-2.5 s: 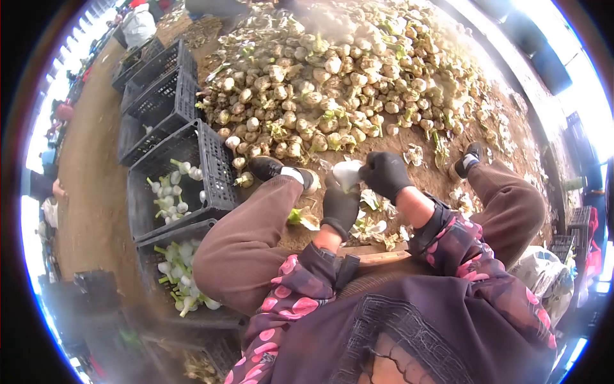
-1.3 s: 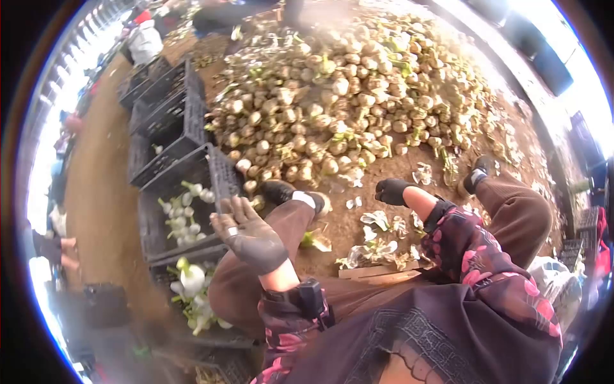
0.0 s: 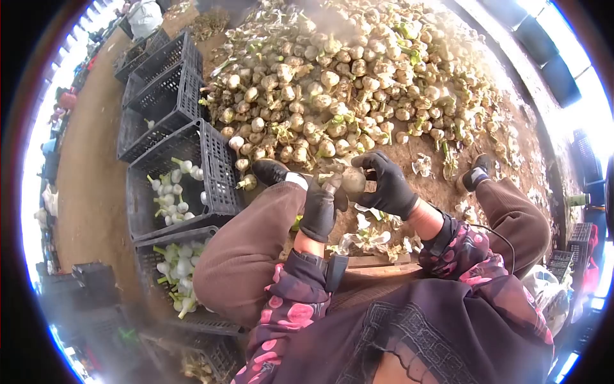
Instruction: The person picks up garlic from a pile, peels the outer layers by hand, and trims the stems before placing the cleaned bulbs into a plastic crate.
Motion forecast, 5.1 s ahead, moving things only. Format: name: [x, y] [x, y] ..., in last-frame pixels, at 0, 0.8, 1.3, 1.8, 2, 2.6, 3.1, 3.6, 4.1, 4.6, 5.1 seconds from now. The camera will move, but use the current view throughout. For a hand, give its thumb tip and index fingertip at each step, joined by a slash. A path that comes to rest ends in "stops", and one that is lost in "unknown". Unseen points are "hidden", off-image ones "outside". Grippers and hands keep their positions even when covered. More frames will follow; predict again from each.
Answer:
garlic bulb with green stem: [351, 180] [366, 188] [383, 180] [366, 193] [369, 193] [375, 197] [173, 270] hidden hidden hidden hidden
garlic bulb with green stem: hidden hidden hidden hidden hidden hidden hidden [377, 69] [355, 179] [365, 188] [379, 190]
left hand: [336, 175]/[341, 170] [357, 192]/[363, 171] [362, 207]/[351, 183] [379, 209]/[365, 182] [376, 210]/[365, 183] [375, 207]/[379, 182] [251, 204]/[236, 187] [333, 175]/[332, 166] [345, 172]/[345, 170] [362, 187]/[366, 176] [359, 195]/[366, 172]
right hand: [353, 197]/[355, 164] [370, 172]/[363, 168] [398, 165]/[382, 167] [375, 202]/[378, 193] [377, 193]/[381, 190] [402, 163]/[396, 163] [370, 158]/[373, 160] [376, 74]/[379, 64] [362, 192]/[353, 166] [384, 199]/[376, 177] [387, 203]/[379, 175]

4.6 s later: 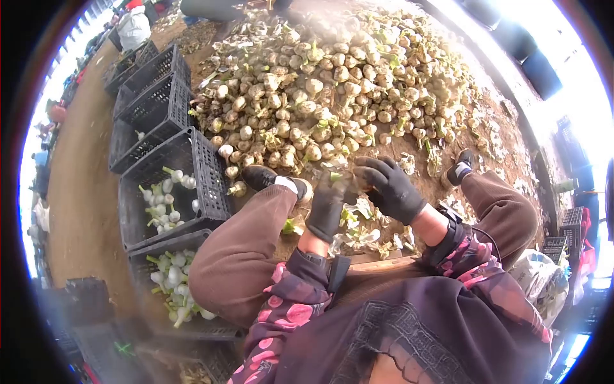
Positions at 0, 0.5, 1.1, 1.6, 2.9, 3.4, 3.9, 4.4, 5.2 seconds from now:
garlic bulb with green stem: [349, 180] [363, 181] [372, 181] [374, 173] [359, 187] [374, 189] [372, 189] [375, 190] [360, 185]
left hand: [346, 180]/[350, 170] [345, 188]/[349, 166] [348, 198]/[360, 193] [357, 187]/[369, 200] [365, 206]/[370, 197] [375, 207]/[381, 199] [364, 202]/[362, 189] [368, 205]/[368, 197] [375, 213]/[380, 210]
right hand: [368, 190]/[359, 168] [372, 192]/[362, 168] [384, 162]/[367, 171] [389, 170]/[377, 158] [385, 169]/[388, 170] [388, 161]/[391, 171] [392, 169]/[389, 172] [389, 163]/[388, 166] [361, 154]/[353, 152]

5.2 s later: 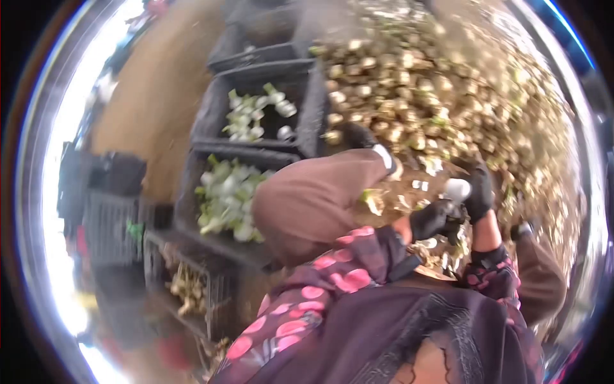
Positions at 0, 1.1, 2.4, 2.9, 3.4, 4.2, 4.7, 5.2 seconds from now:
garlic bulb with green stem: hidden hidden [464, 171] [460, 183] [472, 194] [457, 192] [458, 193] [463, 208]
left hand: [459, 221]/[464, 221] [431, 194]/[436, 178] [451, 175]/[459, 158] [445, 180]/[452, 168] [430, 197]/[431, 194] [457, 209]/[456, 183] [453, 212]/[458, 182] [463, 216]/[473, 203]
right hand: [468, 164]/[462, 159] [483, 173]/[484, 170] [459, 180]/[466, 159] [477, 176]/[464, 177] [485, 183]/[474, 178] [465, 201]/[469, 193] [475, 196]/[476, 191] [492, 182]/[496, 182]

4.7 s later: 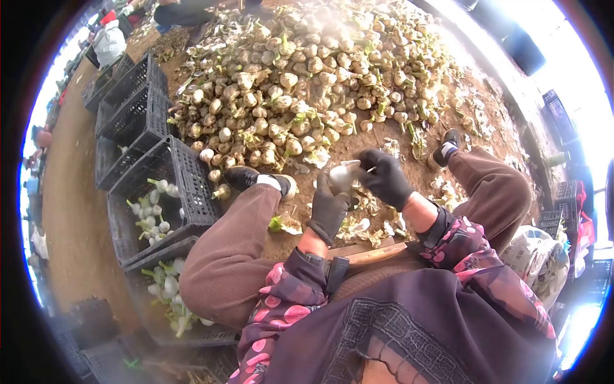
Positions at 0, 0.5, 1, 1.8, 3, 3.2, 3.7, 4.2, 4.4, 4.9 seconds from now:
garlic bulb with green stem: [342, 177] [352, 189] [329, 144] hidden hidden hidden hidden hidden hidden hidden
garlic bulb with green stem: hidden hidden hidden [308, 108] [333, 158] [334, 164] [345, 167] [353, 158] [335, 172] [335, 174]
left hand: [348, 196]/[337, 166] [357, 197]/[361, 177] [347, 196]/[349, 193] [304, 169]/[309, 162] [310, 162]/[318, 152] [321, 168]/[328, 163] [327, 183]/[332, 170] [339, 174]/[354, 187] [342, 186]/[341, 184] [337, 188]/[326, 187]
right hand: [358, 169]/[359, 163] [377, 139]/[382, 136] [322, 131]/[316, 132] [307, 111]/[306, 100] [336, 173]/[335, 137] [337, 180]/[331, 147] [353, 148]/[340, 152] [368, 149]/[355, 142] [351, 168]/[343, 159] [337, 174]/[347, 170]

